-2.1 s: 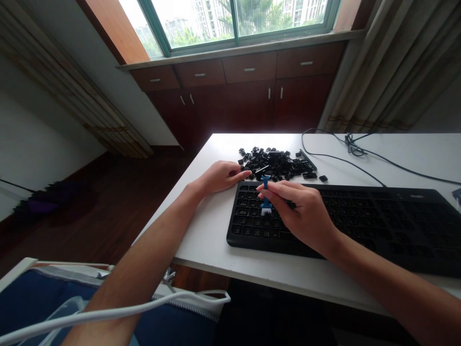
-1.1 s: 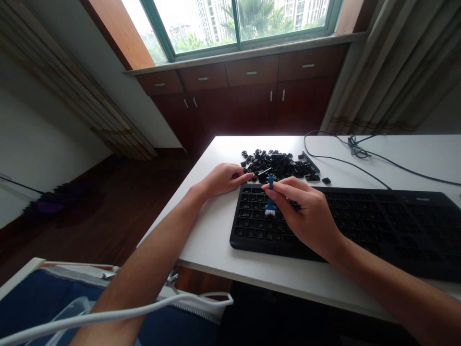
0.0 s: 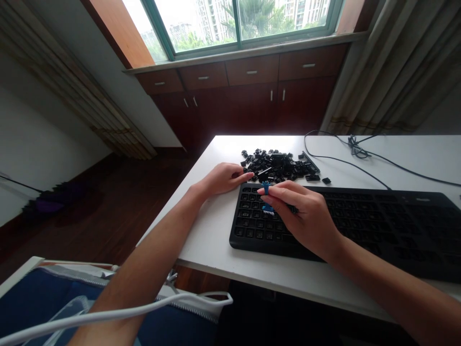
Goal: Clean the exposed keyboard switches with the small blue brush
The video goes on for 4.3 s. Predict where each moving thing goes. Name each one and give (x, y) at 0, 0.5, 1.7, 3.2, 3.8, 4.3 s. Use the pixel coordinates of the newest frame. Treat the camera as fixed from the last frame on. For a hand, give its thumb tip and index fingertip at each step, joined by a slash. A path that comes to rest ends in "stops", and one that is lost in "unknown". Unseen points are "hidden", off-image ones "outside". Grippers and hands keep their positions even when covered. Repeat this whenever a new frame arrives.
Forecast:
small blue brush with white bristles: (267, 198) (266, 199) (270, 197) (272, 201) (278, 193) (281, 194)
right hand: (268, 200)/(260, 194) (268, 202)/(259, 198) (269, 196)/(261, 194) (274, 202)/(266, 200) (280, 196)/(275, 194) (279, 192)/(279, 192)

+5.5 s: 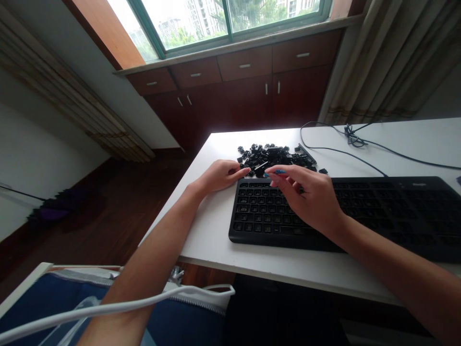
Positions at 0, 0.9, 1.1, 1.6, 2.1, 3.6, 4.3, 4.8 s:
small blue brush with white bristles: (277, 177) (271, 187) (268, 188) (266, 189) (266, 189) (265, 189) (271, 186) (272, 184)
right hand: (274, 180)/(268, 175) (270, 187)/(271, 191) (268, 191)/(266, 192) (265, 193)/(261, 191) (266, 194)/(259, 189) (266, 192)/(258, 187) (269, 185)/(271, 189) (270, 185)/(269, 187)

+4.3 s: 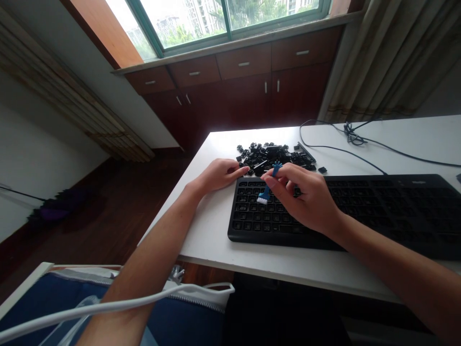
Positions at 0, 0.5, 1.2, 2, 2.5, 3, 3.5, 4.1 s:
small blue brush with white bristles: (269, 185) (270, 182) (271, 174) (266, 179) (269, 174) (270, 177) (272, 182) (271, 181)
right hand: (268, 184)/(269, 188) (268, 183)/(268, 186) (272, 178)/(266, 176) (269, 183)/(262, 180) (272, 179)/(265, 172) (273, 177)/(267, 175) (271, 177)/(269, 181) (271, 179)/(267, 178)

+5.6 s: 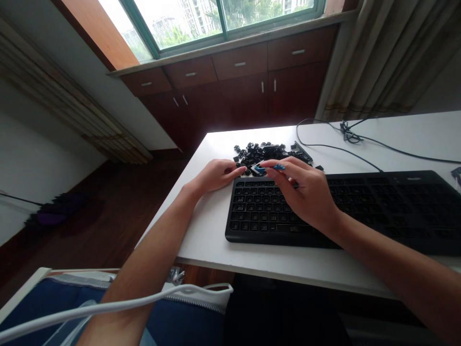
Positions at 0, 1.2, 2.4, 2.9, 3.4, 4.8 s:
small blue brush with white bristles: (268, 169) (275, 173) (277, 169) (276, 173) stops
right hand: (271, 173)/(261, 167) (276, 168)/(271, 173) (276, 164)/(272, 157) (274, 166)/(270, 158) (275, 165)/(271, 156) (272, 169)/(271, 161)

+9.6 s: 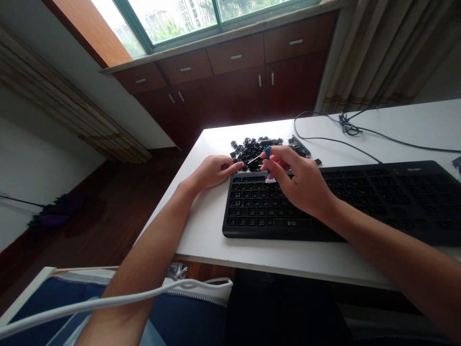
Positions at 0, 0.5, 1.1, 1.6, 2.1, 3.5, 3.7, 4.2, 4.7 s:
small blue brush with white bristles: (269, 166) (266, 168) (266, 169) (271, 165) (279, 163) (270, 171) (271, 170) (271, 168) (268, 171)
right hand: (268, 164)/(262, 157) (265, 167)/(260, 162) (263, 168)/(259, 163) (267, 161)/(264, 158) (275, 164)/(275, 164) (268, 169)/(262, 163) stops

